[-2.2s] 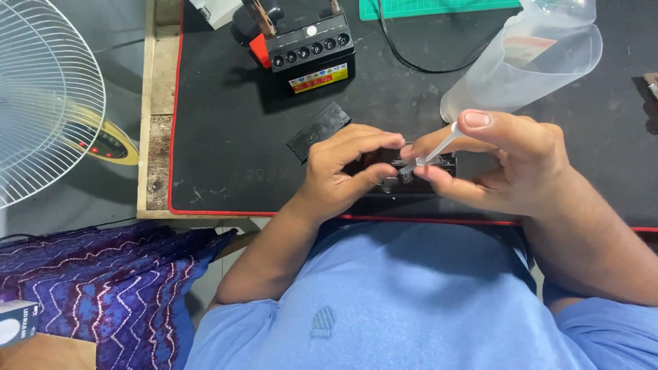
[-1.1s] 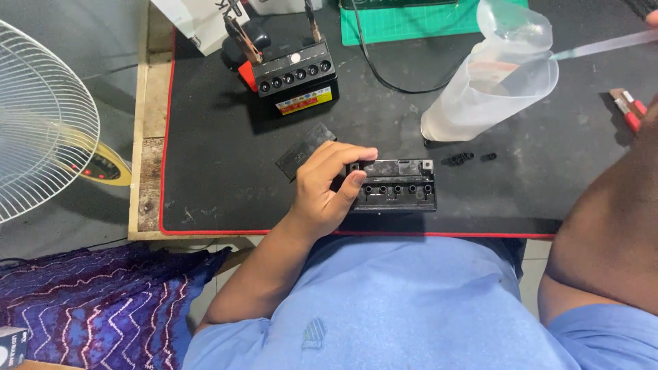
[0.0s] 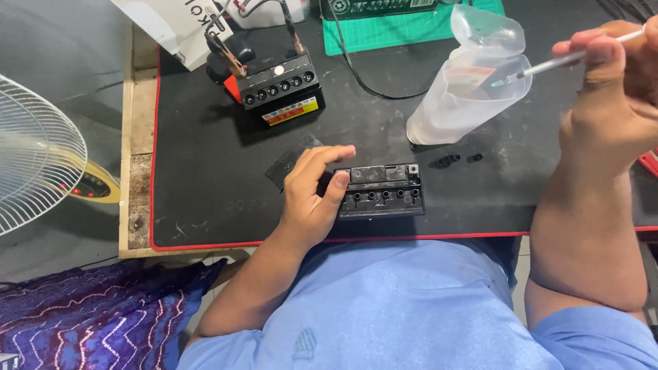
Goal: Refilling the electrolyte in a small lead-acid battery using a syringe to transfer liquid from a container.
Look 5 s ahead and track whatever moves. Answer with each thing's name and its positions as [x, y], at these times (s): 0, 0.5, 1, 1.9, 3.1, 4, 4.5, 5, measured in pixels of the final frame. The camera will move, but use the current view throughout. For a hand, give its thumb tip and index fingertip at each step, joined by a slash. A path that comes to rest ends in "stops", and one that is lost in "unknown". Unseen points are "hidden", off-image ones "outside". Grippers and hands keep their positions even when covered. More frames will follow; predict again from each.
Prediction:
thin plastic syringe with white plunger: [563, 61] [562, 62] [561, 62] [400, 177] [369, 186] [380, 189] stops
left hand: [344, 173]/[352, 154] [252, 182]/[225, 137] [249, 184]/[195, 154] [295, 176]/[274, 181] [352, 174]/[365, 175] [360, 189]/[367, 185] [365, 199]/[366, 188] [372, 205]/[368, 190]

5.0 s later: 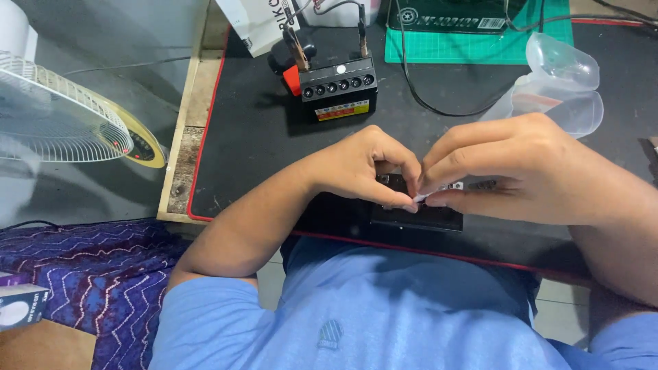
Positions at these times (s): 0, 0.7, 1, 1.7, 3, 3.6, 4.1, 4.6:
left hand: [414, 210]/[413, 195] [412, 210]/[413, 193] [394, 192]/[421, 188] [405, 218]/[421, 191] [413, 209]/[421, 193] [413, 213]/[432, 195] [413, 213]/[426, 198] [415, 211]/[425, 201]
right hand: [436, 198]/[426, 198] [433, 201]/[426, 196] [433, 197]/[430, 196] [433, 198]/[439, 193] [428, 195]/[434, 179] [437, 194]/[453, 165] [435, 192]/[459, 158] [465, 195]/[496, 158]

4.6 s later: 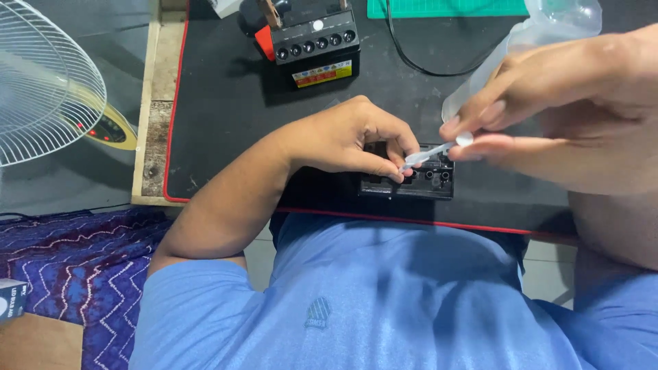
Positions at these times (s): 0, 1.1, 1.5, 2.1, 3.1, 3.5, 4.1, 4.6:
thin plastic syringe with white plunger: [426, 155] [411, 159] [414, 159] [413, 161] [408, 156] stops
left hand: [403, 180]/[414, 168] [399, 174]/[403, 171] [401, 178]/[403, 164] [403, 179]/[405, 169] [401, 179]/[405, 169] [400, 177]/[398, 166] stops
right hand: [456, 159]/[491, 114] [408, 145]/[383, 126] [425, 151]/[422, 144] [432, 156]/[449, 131] [435, 159]/[411, 154] [423, 171]/[421, 152] [417, 166]/[418, 145] [420, 168]/[402, 141]

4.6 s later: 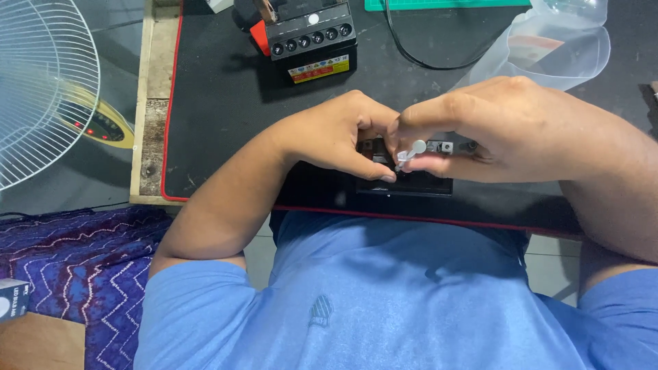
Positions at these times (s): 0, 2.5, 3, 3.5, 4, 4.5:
thin plastic syringe with white plunger: [407, 154] [567, 100] [429, 152] [403, 173] stops
left hand: [392, 181]/[395, 162] [374, 84]/[370, 112] [384, 115]/[374, 122] [376, 142]/[395, 142] [396, 171]/[405, 161] [403, 178]/[408, 172]
right hand: [419, 165]/[401, 137] [568, 109]/[530, 114] [428, 155]/[421, 142] [412, 182]/[402, 168] [424, 175]/[416, 168] [417, 178]/[419, 160]

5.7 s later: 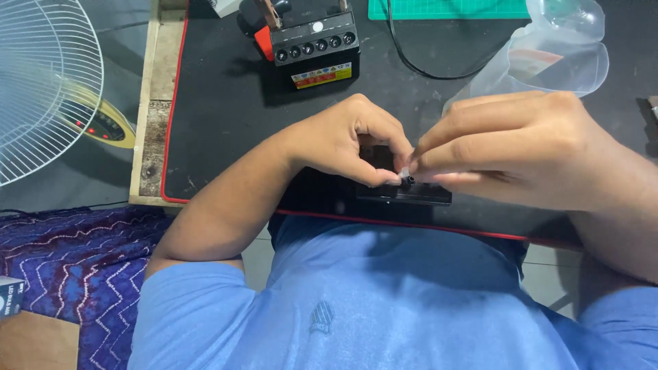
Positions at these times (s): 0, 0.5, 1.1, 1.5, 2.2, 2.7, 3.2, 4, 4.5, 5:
thin plastic syringe with white plunger: [405, 173] [409, 170] [411, 167] [412, 167] [411, 167] [412, 166] [421, 164] [430, 163] [588, 52] [561, 46]
left hand: [399, 184]/[405, 174] [402, 180]/[409, 172] [402, 186]/[407, 173] [401, 186]/[416, 166] [402, 187]/[408, 169] [401, 187]/[407, 169] [401, 186]/[402, 171] [396, 173]/[415, 147] [389, 122]/[408, 108] [399, 123]/[409, 110]
right hand: [429, 182]/[422, 173] [423, 179]/[425, 167] [428, 175]/[427, 162] [419, 176]/[431, 159] [418, 175]/[441, 143] [418, 172]/[448, 141] [445, 156]/[458, 137] [426, 175]/[414, 163] [633, 29]/[596, 47] [558, 15]/[544, 8]

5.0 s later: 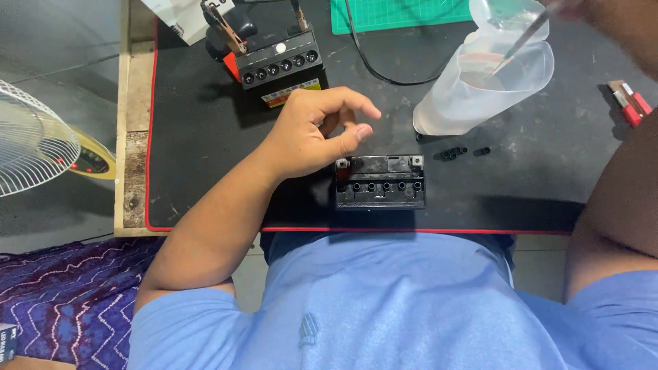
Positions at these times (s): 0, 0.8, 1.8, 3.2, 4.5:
thin plastic syringe with white plunger: [524, 39] [512, 51] [505, 52] [438, 158] [376, 179]
left hand: [369, 131]/[377, 118] [379, 153]/[378, 136] [376, 151]/[384, 133] [366, 121]/[349, 138] [371, 131]/[361, 142]
right hand: [518, 10]/[504, 5] [496, 35]/[516, 53] [500, 31]/[505, 35] [457, 160]/[486, 133] [372, 193]/[381, 174]

